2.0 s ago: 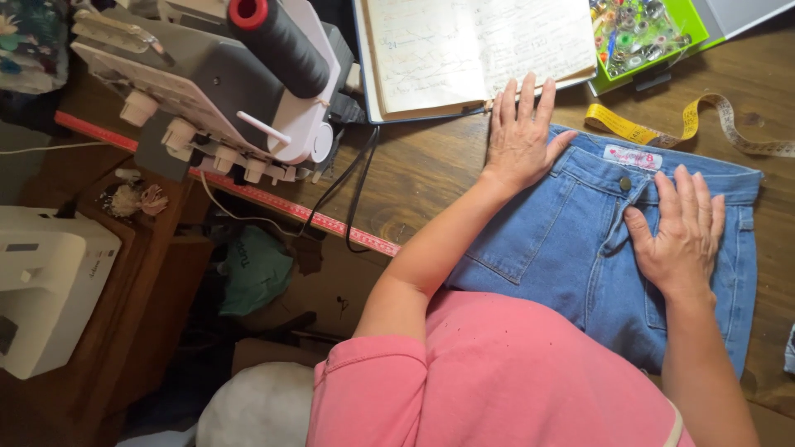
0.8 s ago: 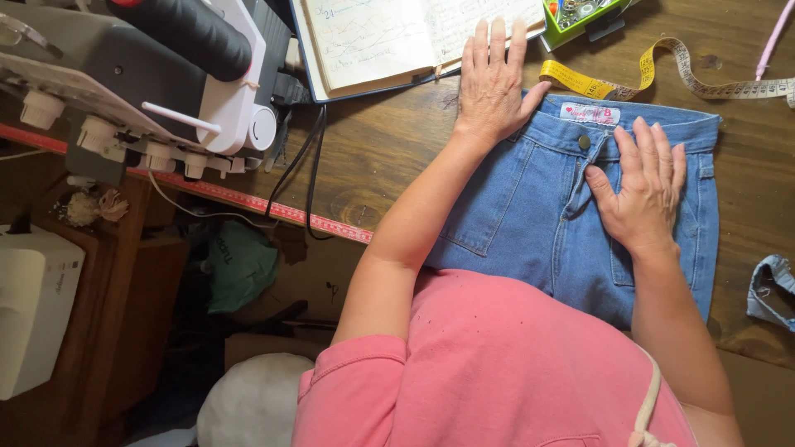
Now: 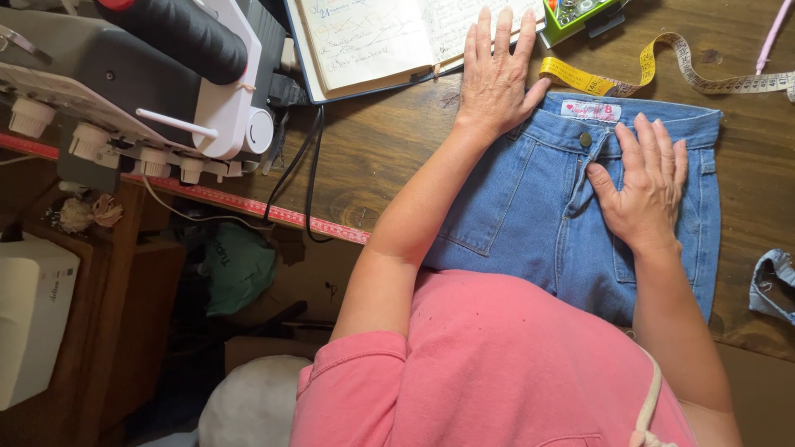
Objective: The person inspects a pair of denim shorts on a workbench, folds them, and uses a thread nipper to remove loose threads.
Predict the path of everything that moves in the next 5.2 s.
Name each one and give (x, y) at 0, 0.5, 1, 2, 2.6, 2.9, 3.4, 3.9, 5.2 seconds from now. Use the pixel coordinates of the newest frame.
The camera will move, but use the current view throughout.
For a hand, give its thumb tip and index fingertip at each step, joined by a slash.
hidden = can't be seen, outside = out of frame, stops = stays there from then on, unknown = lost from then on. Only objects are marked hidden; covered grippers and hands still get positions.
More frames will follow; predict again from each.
yellow-green thread nipper on a cord: hidden hidden hidden hidden hidden hidden (598, 333) (598, 333) (679, 215)
left hand: (552, 80)/(532, 13) (551, 80)/(530, 12) (552, 80)/(530, 12) (565, 72)/(530, 14) (509, 124)/(475, 74) (473, 132)/(463, 130) (465, 129)/(466, 97) (556, 132)/(536, 133) (572, 111)/(559, 105)

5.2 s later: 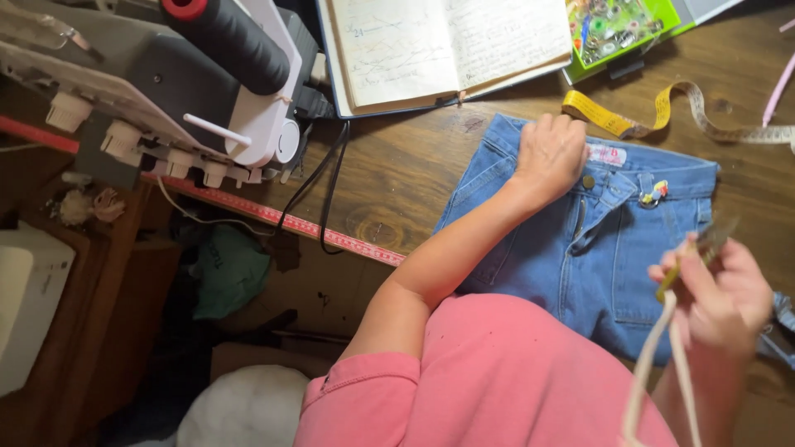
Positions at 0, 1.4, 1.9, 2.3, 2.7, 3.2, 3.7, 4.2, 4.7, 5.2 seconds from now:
blue denim shorts: (578, 236) (597, 249) stops
yellow-green thread nipper on a cord: (691, 258) (662, 201) (672, 195) (662, 198) (657, 200) (656, 194) (647, 194) (650, 194) (654, 194) (646, 202)
left hand: (587, 148)/(575, 142) (630, 182)/(626, 192) (635, 193)/(624, 198) (635, 193)/(629, 199) (635, 194)/(628, 201) (636, 199)/(619, 203) (633, 197)/(618, 202) (635, 201)/(616, 205) (631, 201)/(623, 204) (632, 196)/(623, 199)
right hand: (681, 259)/(696, 241) (655, 205)/(656, 204) (669, 207)/(669, 209) (660, 207)/(661, 212) (656, 207)/(654, 210) (649, 202)/(653, 212) (649, 206)/(656, 173) (649, 206)/(649, 175) (652, 212)/(654, 180) (627, 208)/(662, 197)

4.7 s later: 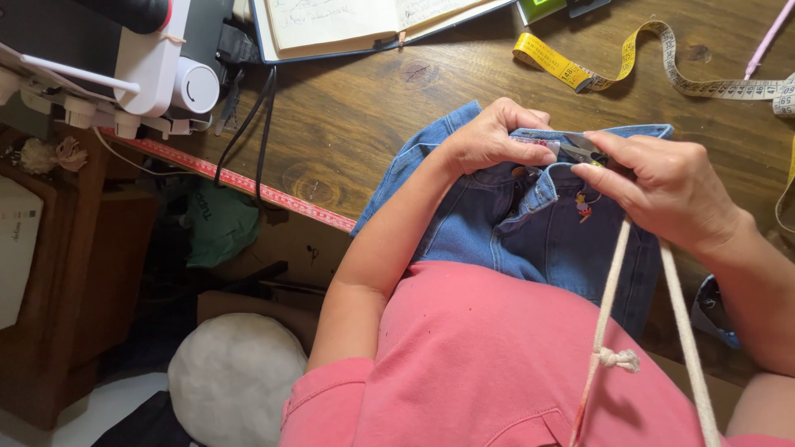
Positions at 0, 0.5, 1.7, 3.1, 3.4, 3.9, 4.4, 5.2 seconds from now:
yellow-green thread nipper on a cord: (591, 154) (585, 162) (592, 193) (566, 196) (568, 194) (571, 194) (564, 188) (561, 191)
left hand: (554, 161)/(550, 164) (556, 156)/(551, 159) (546, 139)/(546, 165) (551, 150)/(555, 157) stops
right hand: (581, 175)/(588, 138) (559, 169)/(598, 158) (569, 197)/(599, 184) (548, 195)/(577, 195) (547, 190)/(576, 195) (549, 192)/(579, 196) (552, 185)/(578, 194) (552, 185)/(570, 192)

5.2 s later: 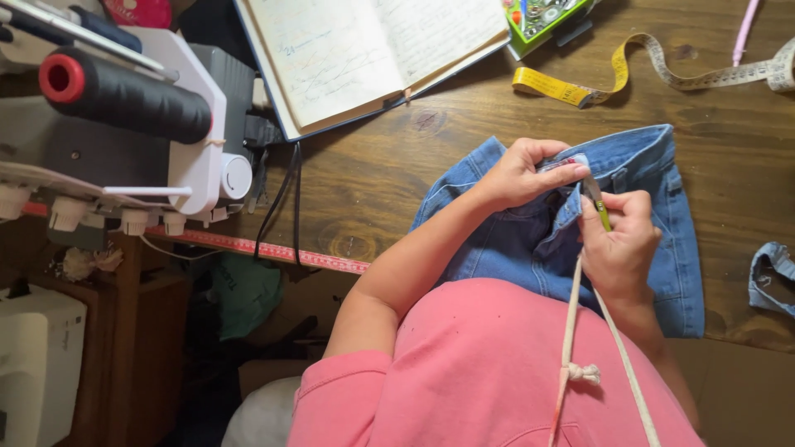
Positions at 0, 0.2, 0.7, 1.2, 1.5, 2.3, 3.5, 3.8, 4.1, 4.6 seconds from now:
blue denim shorts: (559, 236) (558, 234) (558, 235) (558, 235) (557, 235) (562, 229) (568, 224) stops
yellow-green thread nipper on a cord: (596, 201) (600, 200) (595, 208) (589, 215) (587, 214) (593, 213) (597, 194) (592, 196) (589, 200) (592, 204)
blue-covered notebook: (373, 50) (373, 50) (373, 50) (373, 50) (373, 50) (373, 50) (373, 50) (373, 50) (381, 31) (319, 2)
left hand: (584, 171)/(581, 177) (584, 173)/(583, 179) (581, 172)/(577, 184) (586, 171)/(579, 179) (585, 170)/(579, 179) (577, 155)/(578, 170) (583, 148)/(586, 159) (578, 122)/(575, 98) (450, 57)/outside (368, 64)/(358, 65)
right hand: (586, 197)/(605, 200) (584, 197)/(590, 222) (598, 188)/(592, 223) (596, 189)/(584, 224) (595, 189)/(579, 224) (610, 189)/(580, 222) (607, 171)/(590, 207) (602, 172)/(587, 209) (597, 175)/(581, 214) (606, 179)/(577, 211)

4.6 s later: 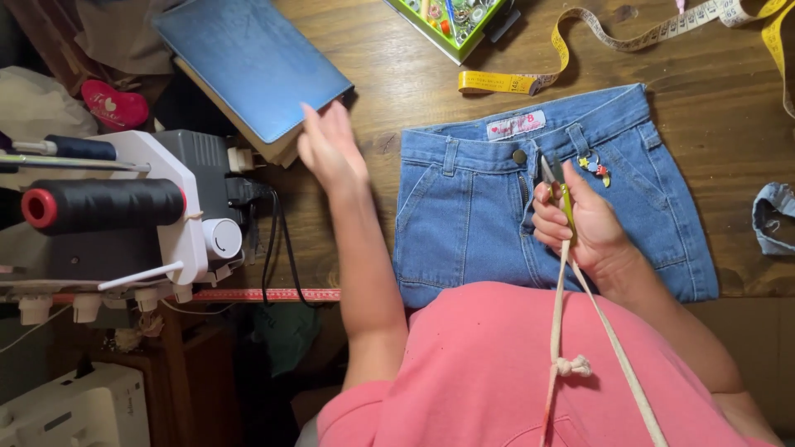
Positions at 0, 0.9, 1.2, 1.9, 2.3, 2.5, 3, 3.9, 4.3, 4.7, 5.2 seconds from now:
blue denim shorts: (542, 209) (530, 206) (524, 211) (509, 217) (505, 224) (508, 224) (508, 220) (506, 220) (509, 219) stops
yellow-green thread nipper on a cord: (558, 190) (622, 124) (586, 111) (570, 131) (576, 141) (585, 136) (573, 167) (570, 158) (577, 160) (566, 158) (567, 158)
blue-covered notebook: (255, 68) (264, 109) stops
left hand: (309, 112)/(307, 112) (552, 118)/(532, 118) (526, 120)/(519, 125) (537, 157)/(519, 162) (521, 166)/(516, 176) (523, 162)/(524, 164) (519, 156)/(522, 157) (520, 158)/(520, 163) (521, 159)/(521, 162) stops
right hand: (567, 162)/(544, 201) (601, 127)/(597, 129) (568, 108)/(562, 94) (541, 141)/(543, 145) (544, 148)/(544, 153) (560, 134)/(559, 139) (563, 153)/(547, 179) (558, 143)/(565, 175) (565, 144)/(571, 177) (549, 142)/(561, 175) (548, 144)/(563, 176)

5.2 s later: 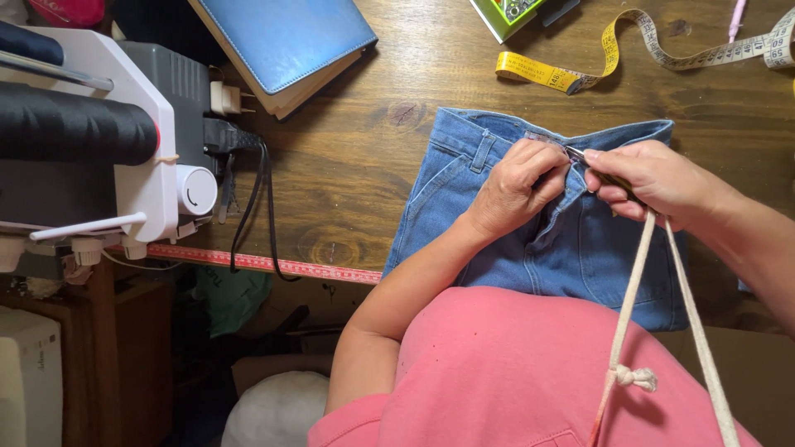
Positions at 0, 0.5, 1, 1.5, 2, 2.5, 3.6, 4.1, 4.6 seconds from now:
left hand: (563, 169)/(564, 169) (563, 168)/(564, 168) (565, 167)/(563, 168) (565, 168)/(563, 169) (559, 167)/(557, 172) (557, 169)/(553, 172) (560, 166)/(559, 168) (553, 154)/(557, 156) (552, 149)/(559, 151)
right hand: (585, 151)/(592, 188) (584, 153)/(596, 190) (586, 150)/(591, 189) (580, 151)/(590, 189) (579, 149)/(585, 184) (581, 149)/(583, 182) (587, 153)/(594, 191) (592, 167)/(593, 207) (597, 158)/(601, 200)

